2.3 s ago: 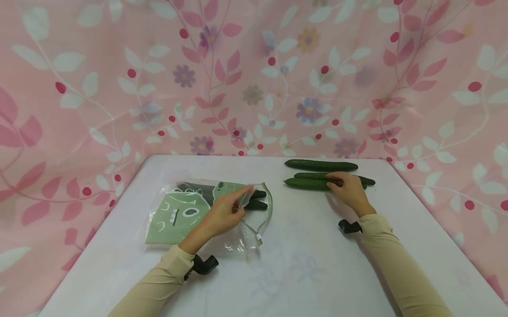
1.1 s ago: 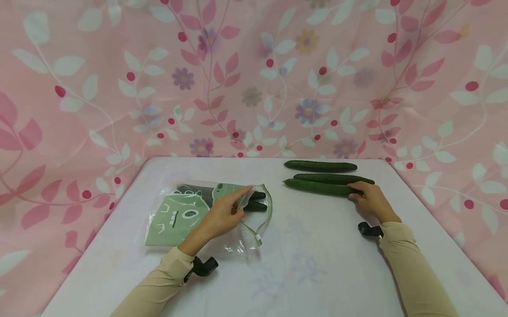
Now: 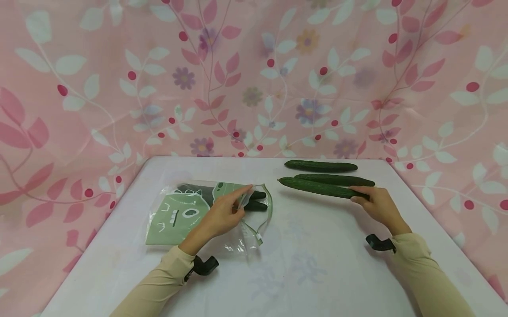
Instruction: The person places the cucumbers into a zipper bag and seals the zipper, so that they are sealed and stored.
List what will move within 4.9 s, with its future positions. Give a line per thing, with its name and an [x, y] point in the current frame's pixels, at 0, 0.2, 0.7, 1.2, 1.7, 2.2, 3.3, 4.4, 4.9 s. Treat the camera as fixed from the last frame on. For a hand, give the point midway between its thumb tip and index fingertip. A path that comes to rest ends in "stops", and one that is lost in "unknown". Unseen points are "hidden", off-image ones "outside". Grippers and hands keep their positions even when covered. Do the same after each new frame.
dark green cucumber: [323, 188] [321, 191] [309, 198] [295, 203] [279, 206] [264, 209] [248, 211] [250, 217] [247, 215]
right hand: [349, 194] [348, 196] [337, 200] [325, 205] [310, 208] [295, 211] [272, 211] [280, 219] [267, 214]

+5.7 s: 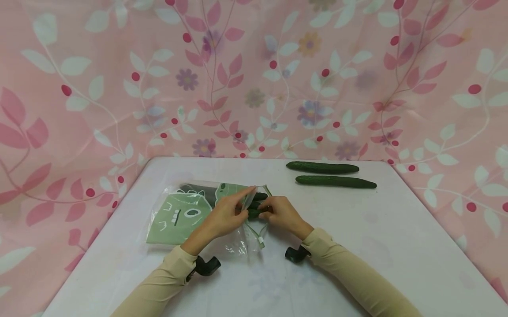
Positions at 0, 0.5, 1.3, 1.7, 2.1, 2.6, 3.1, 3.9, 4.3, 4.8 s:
dark green cucumber: [336, 181] [336, 181] [336, 181] [333, 180] [335, 181] [336, 187] [337, 189] [334, 192] [331, 189] [322, 191]
right hand: [257, 214] [258, 212] [303, 193] [332, 179] [356, 176] [361, 186] [361, 190] [361, 195] [358, 194] [352, 197]

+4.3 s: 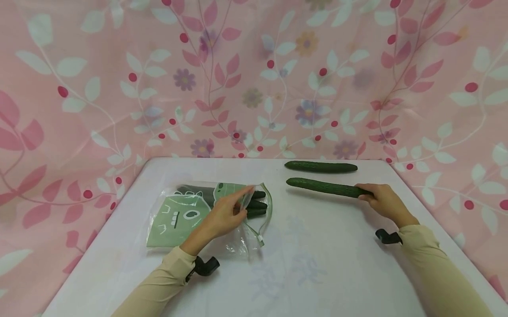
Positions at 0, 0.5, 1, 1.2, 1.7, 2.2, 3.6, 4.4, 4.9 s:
dark green cucumber: [329, 188] [321, 190] [304, 198] [297, 200] [278, 205] [262, 208] [253, 216] [253, 222] [252, 221]
right hand: [356, 193] [350, 196] [336, 201] [329, 202] [312, 206] [295, 209] [261, 218] [274, 223] [266, 222]

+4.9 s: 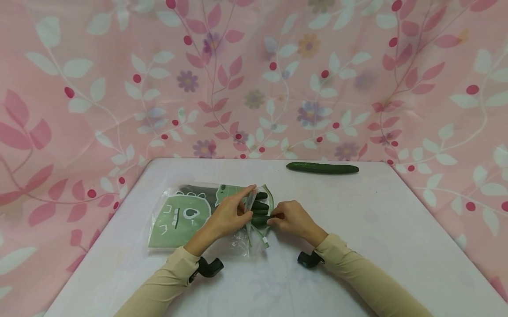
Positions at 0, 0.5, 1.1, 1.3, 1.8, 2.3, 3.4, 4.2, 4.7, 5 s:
right hand: [267, 222] [258, 222] [258, 219] [259, 218] [291, 192] [322, 167] [337, 173] [342, 175] [338, 178] [337, 179]

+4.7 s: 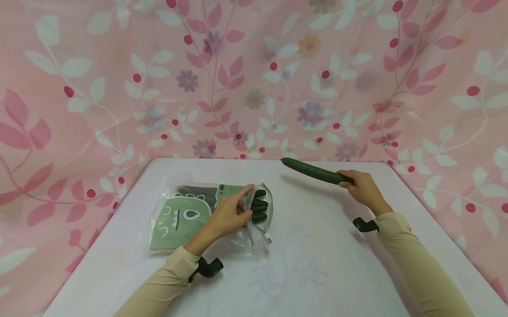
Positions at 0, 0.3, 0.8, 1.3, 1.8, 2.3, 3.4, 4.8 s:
dark green cucumber: [317, 173] [315, 175] [312, 177] [309, 187] [297, 201] [283, 207] [260, 220] [253, 229]
right hand: [339, 178] [337, 180] [334, 182] [331, 190] [323, 203] [310, 208] [281, 216] [281, 224]

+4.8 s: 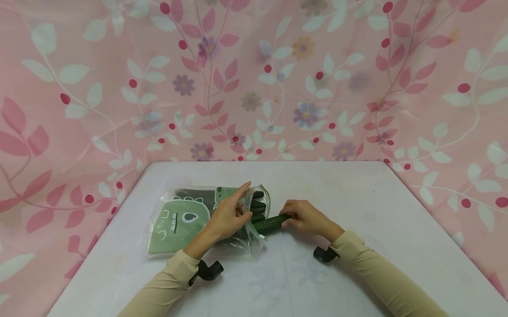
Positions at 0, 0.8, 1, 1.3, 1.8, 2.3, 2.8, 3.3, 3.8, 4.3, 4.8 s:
dark green cucumber: [251, 230] [240, 233] [241, 236] [242, 235] [233, 239] [229, 239] stops
left hand: [249, 198] [251, 199] [251, 198] [251, 198] [250, 198] [250, 198] [251, 198] [252, 200] [253, 203] [259, 212] [262, 224]
right hand: [278, 224] [266, 225] [265, 230] [265, 229] [252, 227] [250, 229] [256, 231] [266, 236] [268, 216] [262, 188] [266, 191]

